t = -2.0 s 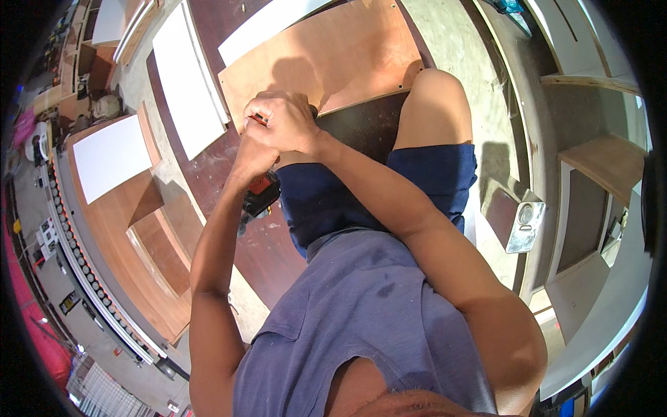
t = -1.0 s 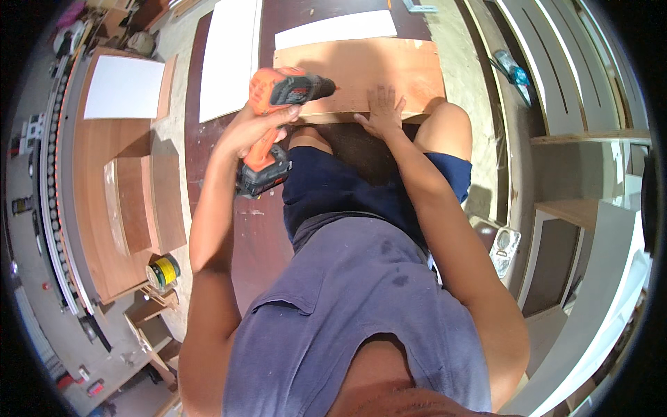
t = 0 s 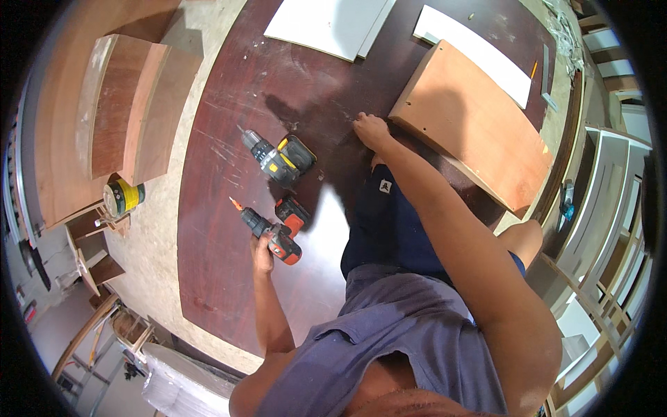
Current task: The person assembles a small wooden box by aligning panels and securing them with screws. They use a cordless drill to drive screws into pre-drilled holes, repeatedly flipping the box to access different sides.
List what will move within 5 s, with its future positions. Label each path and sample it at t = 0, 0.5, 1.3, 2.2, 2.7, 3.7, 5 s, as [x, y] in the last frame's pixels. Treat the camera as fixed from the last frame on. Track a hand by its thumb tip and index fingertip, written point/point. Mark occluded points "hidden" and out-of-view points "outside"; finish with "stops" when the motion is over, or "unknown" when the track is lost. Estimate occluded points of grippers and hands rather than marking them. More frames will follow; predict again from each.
grey and yellow cordless drill: [277, 158] [278, 162] [423, 187] [445, 179] [453, 172] [475, 185] [365, 181]
left hand: [267, 233]/[258, 219] [312, 172]/[280, 174] [429, 209]/[440, 176] [459, 199]/[462, 186] [468, 191]/[470, 175] [479, 191]/[481, 176] [395, 177]/[376, 154]
right hand: [360, 130]/[359, 129] [369, 142]/[363, 134] [465, 159]/[458, 155] [460, 151]/[458, 145] [455, 145]/[453, 141] [522, 186]/[519, 174] [476, 164]/[501, 160]

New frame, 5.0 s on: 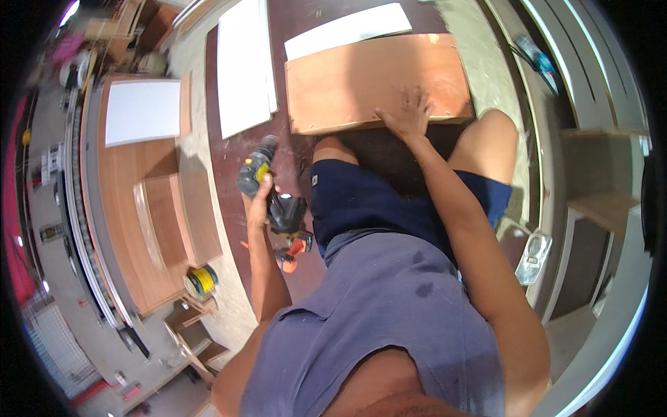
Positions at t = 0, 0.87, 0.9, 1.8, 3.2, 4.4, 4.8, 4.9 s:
small plywood box: [375, 83] [401, 80] [381, 81] [348, 40] [325, 43] [366, 14] [339, 32] [342, 42]
left hand: [268, 174]/[266, 169] [275, 141]/[266, 145] [290, 124]/[287, 125] [360, 61]/[372, 9] [256, 56]/[240, 45] outside [242, 22]/[247, 7] [250, 16]/[260, 4]
right hand: [378, 112]/[406, 87] [464, 88]/[481, 97] [465, 86]/[478, 99] [418, 91]/[409, 102] [320, 85]/[304, 30] outside [286, 47]/[293, 28] [285, 75]/[281, 48]

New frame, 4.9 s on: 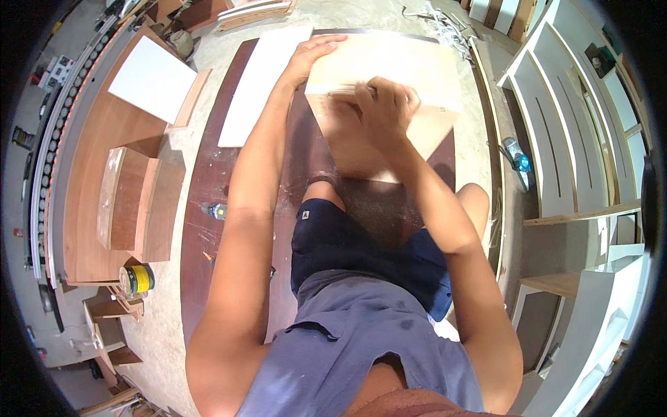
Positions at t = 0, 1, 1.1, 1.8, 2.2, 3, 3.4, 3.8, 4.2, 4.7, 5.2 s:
small plywood box: [381, 102] [392, 120] [394, 119] [388, 119] [399, 115] [407, 111] [424, 122] [389, 135] [395, 157] [403, 153] [402, 152]
left hand: [336, 46]/[344, 40] [347, 36]/[335, 53] [351, 31]/[334, 52] [354, 107]/[347, 81] [340, 97]/[357, 81] [350, 72]/[361, 83] [364, 61]/[385, 90] [477, 131]/[443, 136] [451, 230]/[424, 215] [406, 227]/[407, 214] [321, 169]/[346, 173]
right hand: [343, 107]/[356, 84] [355, 110]/[373, 84] [355, 108]/[374, 83] [426, 84]/[430, 77] [388, 25]/[412, 18] [404, 33]/[435, 43] [471, 53]/[480, 71] [468, 196]/[451, 181] [399, 231]/[393, 216] [348, 255]/[349, 246] [353, 195]/[347, 167]

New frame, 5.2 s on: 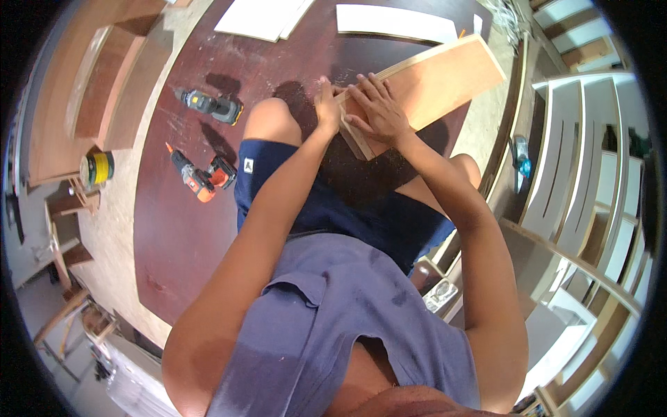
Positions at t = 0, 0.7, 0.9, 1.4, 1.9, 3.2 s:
orange and black cordless drill: [202, 176] [202, 176] [202, 176] [202, 176] [202, 176] [240, 163]
small plywood box: [419, 94] [395, 86] [396, 86] [397, 87] [386, 86] [381, 90]
left hand: [322, 78]/[347, 92] [304, 71]/[343, 81] [315, 80]/[323, 82] [371, 142]/[340, 116] [365, 138]/[336, 112] [243, 167]/[246, 151]
right hand: [348, 118]/[352, 85] [346, 105]/[347, 75] [353, 100]/[352, 74] [356, 95]/[354, 72] [355, 97]/[357, 70] [348, 99]/[351, 69]

